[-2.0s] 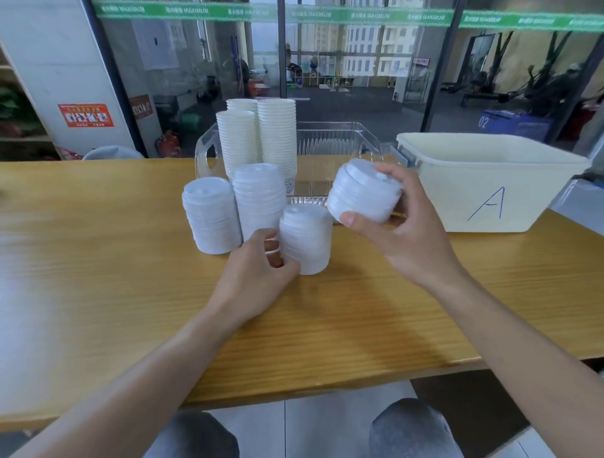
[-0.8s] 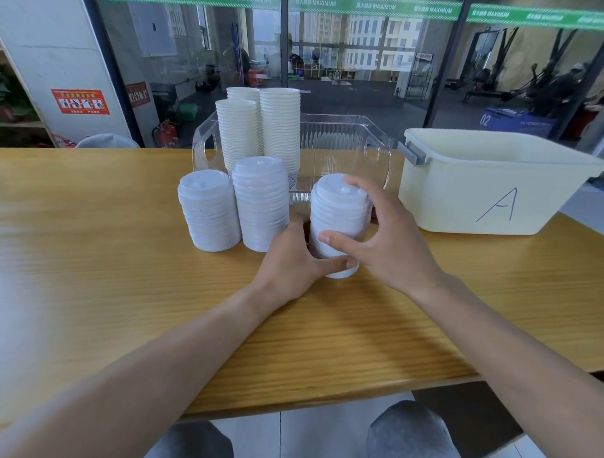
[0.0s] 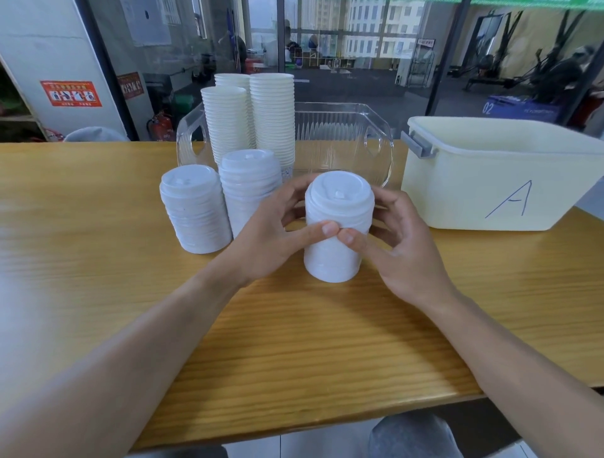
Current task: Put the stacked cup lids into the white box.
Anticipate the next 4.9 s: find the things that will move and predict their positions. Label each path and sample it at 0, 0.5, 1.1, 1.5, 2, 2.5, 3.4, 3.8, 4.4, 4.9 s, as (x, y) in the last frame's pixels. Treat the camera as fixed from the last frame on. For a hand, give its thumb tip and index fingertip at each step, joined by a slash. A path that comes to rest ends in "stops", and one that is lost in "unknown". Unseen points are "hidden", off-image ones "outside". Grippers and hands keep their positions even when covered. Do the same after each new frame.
stack of white cup lids: (337, 228) (337, 225) (361, 188) (390, 158) (455, 129) (467, 181) (474, 213) (491, 204) (500, 201) (500, 201)
left hand: (332, 226)/(323, 183) (342, 217)/(329, 177) (385, 170)/(370, 125) (434, 101)/(412, 68) outside (552, 102)/(527, 69) (532, 156)/(503, 132) (546, 155)/(508, 129) (398, 107)/(398, 86) (245, 172)/(229, 134)
right hand: (343, 233)/(362, 192) (326, 276)/(354, 209) (350, 246)/(371, 188) (387, 175)/(404, 129) (503, 77)/(499, 45) (517, 163)/(508, 138) (520, 172)/(510, 168) (552, 146)/(549, 131) (427, 104)/(417, 80) (291, 218)/(279, 200)

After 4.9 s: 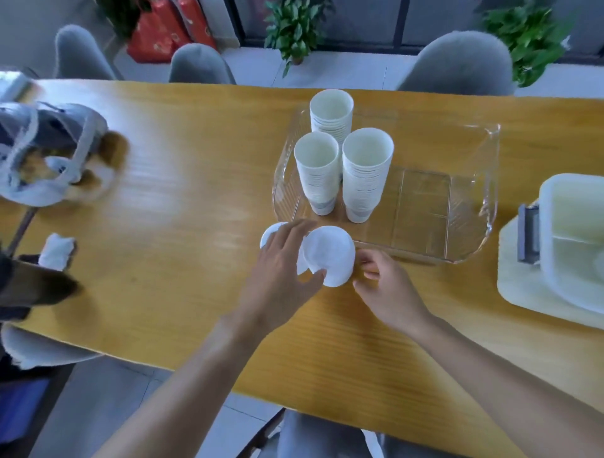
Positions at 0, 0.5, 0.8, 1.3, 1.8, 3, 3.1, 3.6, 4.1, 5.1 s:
stack of white cup lids: (328, 256) (333, 256) (368, 258) outside outside outside outside outside outside outside
left hand: (323, 273)/(315, 224) (332, 278)/(325, 226) (373, 288)/(367, 225) outside outside outside outside outside outside outside
right hand: (357, 283)/(351, 260) (322, 287)/(342, 247) (355, 293)/(374, 248) (545, 302)/(602, 248) (603, 283)/outside (594, 279)/outside (601, 277)/outside outside outside (584, 283)/(560, 263)

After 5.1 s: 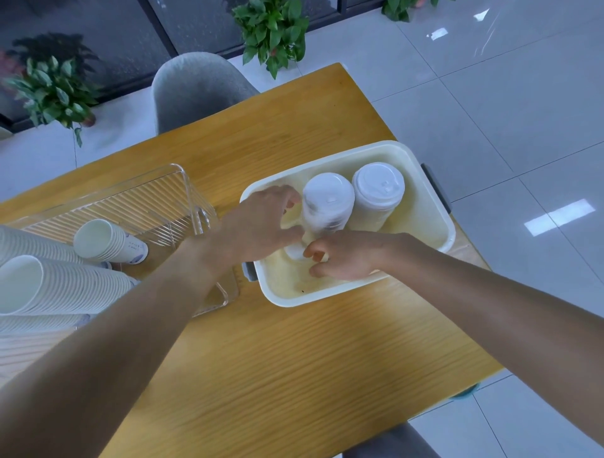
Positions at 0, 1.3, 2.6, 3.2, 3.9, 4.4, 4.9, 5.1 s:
stack of white cup lids: (326, 208) (326, 208) (326, 208) (326, 208) (330, 222) (325, 221) (326, 216) (323, 209)
small bunch of white cup lids: (295, 249) hidden (304, 220) (317, 201) (326, 215) hidden hidden hidden
left hand: (303, 229)/(299, 200) (323, 259)/(294, 231) (328, 245)/(299, 179) (335, 220)/(305, 175) (323, 241)/(337, 182) (340, 228)/(302, 183) (354, 226)/(334, 215) (350, 221)/(325, 204)
right hand: (311, 266)/(304, 248) (373, 207)/(366, 193) (329, 239)/(325, 213) (331, 241)/(333, 226) (374, 210)/(375, 161) (372, 213)/(374, 162) (373, 217)/(377, 171) (372, 219)/(380, 170)

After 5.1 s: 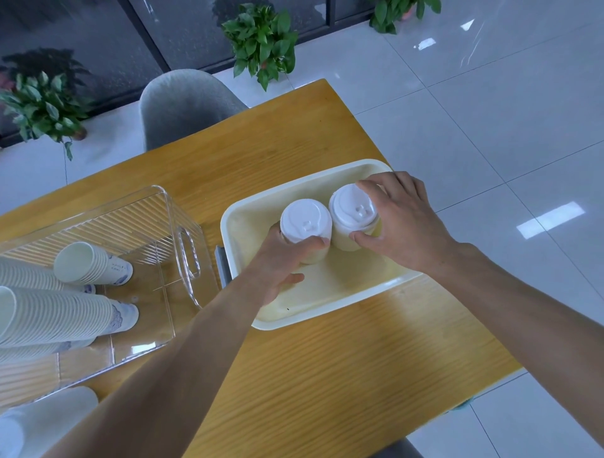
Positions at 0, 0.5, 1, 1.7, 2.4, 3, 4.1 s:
stack of white cup lids: (42, 423) (42, 423) (42, 423) (42, 423) (27, 441) (135, 361) (285, 277)
left hand: (333, 240)/(309, 223) (308, 225)/(265, 194) (91, 352)/(52, 302) outside outside (109, 421)/(63, 349) (296, 297)/(270, 249)
right hand: (356, 237)/(362, 187) (344, 232)/(358, 181) (132, 350)/(131, 288) outside/(61, 405) outside/(56, 401) (163, 399)/(160, 318) (312, 287)/(279, 262)

